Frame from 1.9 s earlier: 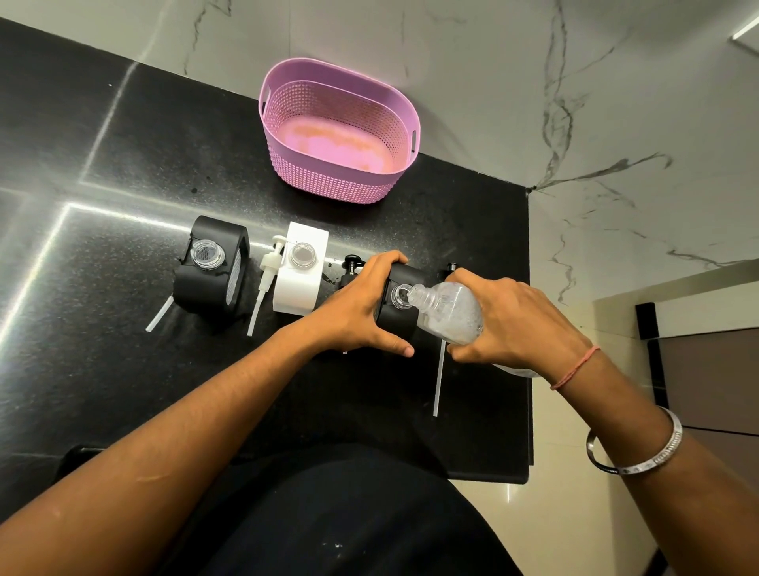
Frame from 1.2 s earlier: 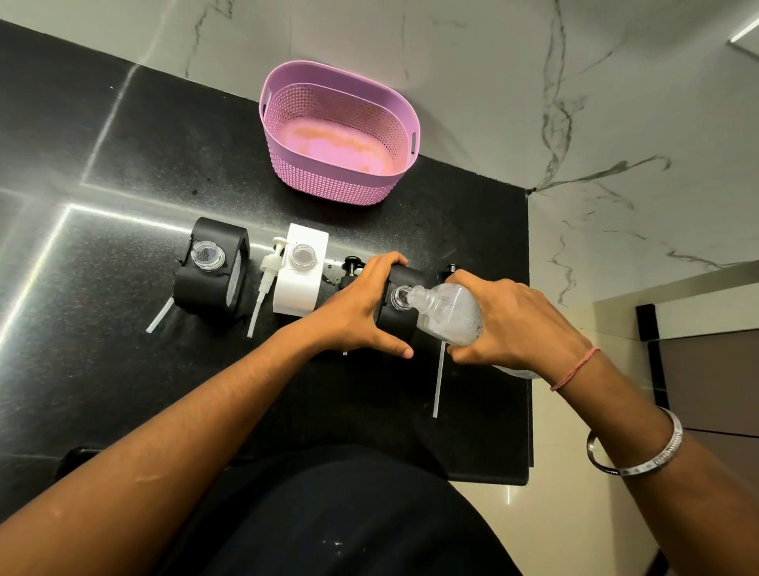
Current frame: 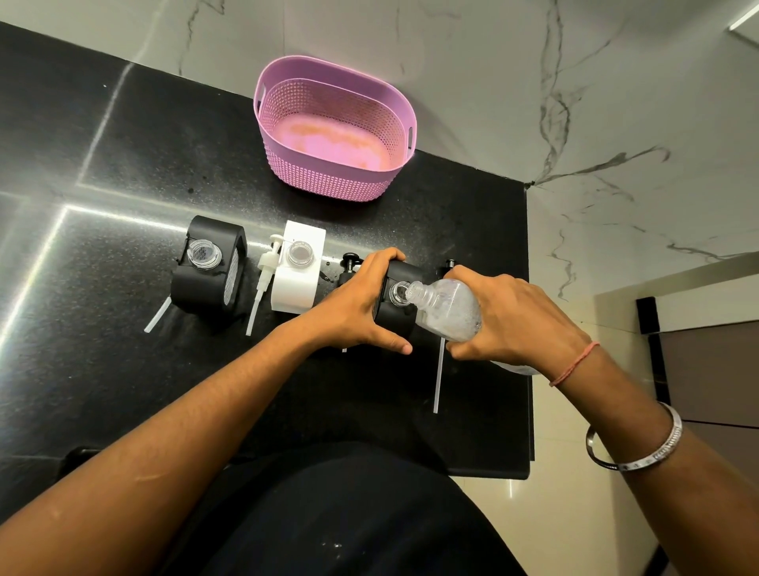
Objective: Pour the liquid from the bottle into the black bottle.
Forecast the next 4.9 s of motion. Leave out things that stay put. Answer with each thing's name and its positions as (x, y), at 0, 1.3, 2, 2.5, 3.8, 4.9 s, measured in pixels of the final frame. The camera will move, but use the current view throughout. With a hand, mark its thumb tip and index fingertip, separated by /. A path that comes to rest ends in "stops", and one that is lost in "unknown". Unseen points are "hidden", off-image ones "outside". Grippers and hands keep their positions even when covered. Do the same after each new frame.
clear plastic bottle: (460, 315) (482, 299) (511, 285) (484, 305) (465, 310) (463, 306)
right hand: (446, 349)/(446, 282) (443, 310)/(485, 256) (481, 284)/(529, 240) (450, 327)/(485, 260) (452, 345)/(453, 283) (456, 345)/(453, 282)

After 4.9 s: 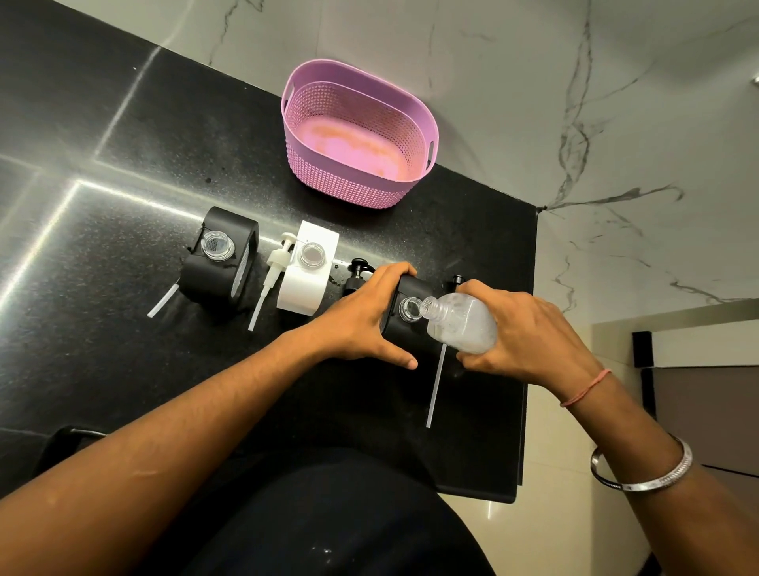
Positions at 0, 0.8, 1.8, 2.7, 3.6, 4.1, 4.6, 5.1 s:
left hand: (415, 366)/(417, 274) (415, 366)/(417, 274) (415, 366)/(417, 274) (414, 367)/(416, 272) (408, 363)/(409, 263) (399, 367)/(408, 272) stops

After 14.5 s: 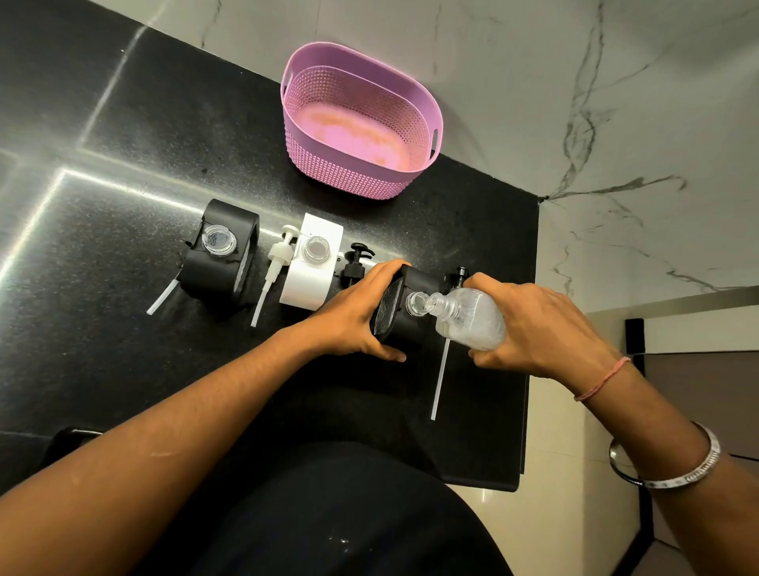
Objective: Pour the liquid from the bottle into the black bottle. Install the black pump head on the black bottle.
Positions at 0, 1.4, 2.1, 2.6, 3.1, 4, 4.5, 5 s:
clear plastic bottle: (476, 319) (476, 320) (477, 320) (472, 331) (521, 328) (518, 335) stops
black dispenser bottle: (407, 310) (408, 311) (407, 310) (413, 310) (413, 310) (419, 319) (416, 310) (421, 311)
black pump head with short tube: (353, 271) (353, 271) (353, 271) (353, 271) (353, 271) (353, 271) (356, 275) (442, 229)
left hand: (403, 361)/(412, 267) (404, 361)/(414, 269) (403, 361)/(414, 268) (408, 361)/(422, 269) (407, 362)/(422, 273) (386, 205)/(412, 191) (366, 252)/(363, 240) (442, 186)/(454, 173)
right hand: (468, 357)/(466, 295) (470, 358)/(468, 295) (467, 357)/(467, 294) (447, 365)/(467, 308) (484, 320)/(544, 305) (413, 357)/(447, 328) (399, 313)/(417, 306) (401, 315)/(414, 315)

